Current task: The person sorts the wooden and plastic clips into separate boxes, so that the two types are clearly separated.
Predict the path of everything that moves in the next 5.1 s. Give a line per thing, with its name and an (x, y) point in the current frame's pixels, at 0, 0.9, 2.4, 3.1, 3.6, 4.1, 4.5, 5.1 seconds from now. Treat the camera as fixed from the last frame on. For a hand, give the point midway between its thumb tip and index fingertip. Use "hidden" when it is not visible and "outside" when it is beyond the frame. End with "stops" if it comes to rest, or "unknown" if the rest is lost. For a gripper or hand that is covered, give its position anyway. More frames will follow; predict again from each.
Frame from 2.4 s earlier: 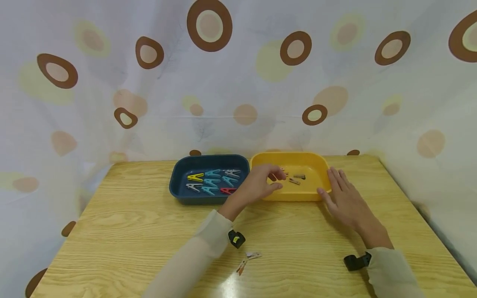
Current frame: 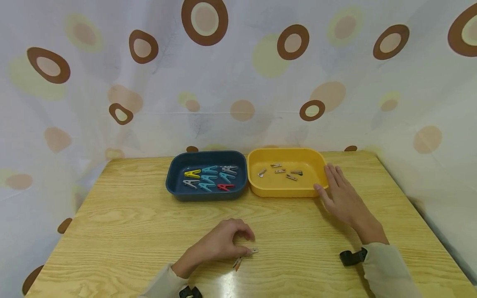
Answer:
small white wooden clip: (252, 251) (251, 246) (252, 220) (261, 200) (269, 183) (277, 174) (283, 170) (283, 169)
left hand: (258, 242) (257, 245) (259, 215) (265, 198) (274, 182) (282, 174) (287, 169) (286, 169)

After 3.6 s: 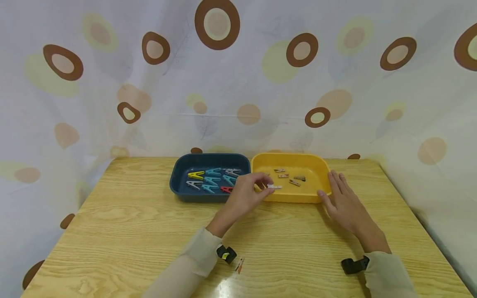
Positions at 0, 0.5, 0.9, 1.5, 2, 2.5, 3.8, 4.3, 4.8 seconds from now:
small white wooden clip: (274, 187) (282, 179) (287, 175) (286, 174) (285, 177) (284, 179) (282, 185) stops
left hand: (278, 187) (285, 179) (290, 175) (290, 174) (288, 176) (288, 177) (286, 170) (277, 176) (268, 187)

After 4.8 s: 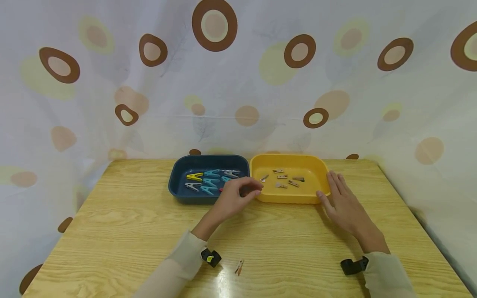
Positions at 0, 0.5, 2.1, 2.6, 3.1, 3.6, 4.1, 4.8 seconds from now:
small orange wooden clip: (239, 267) (239, 267) (239, 266) (240, 266) (240, 255) (237, 240) (233, 229) (246, 211)
left hand: (267, 188) (255, 201) (249, 263) (249, 263) (249, 249) (246, 235) (242, 225) (256, 209)

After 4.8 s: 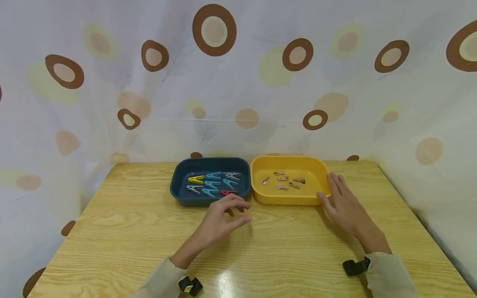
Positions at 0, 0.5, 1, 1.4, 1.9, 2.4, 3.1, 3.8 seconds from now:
small orange wooden clip: (247, 213) (266, 196) (270, 184) (274, 178) (274, 177) (273, 180) (273, 191) (273, 191)
left hand: (257, 211) (274, 194) (277, 182) (281, 176) (281, 175) (281, 177) (271, 172) (236, 179)

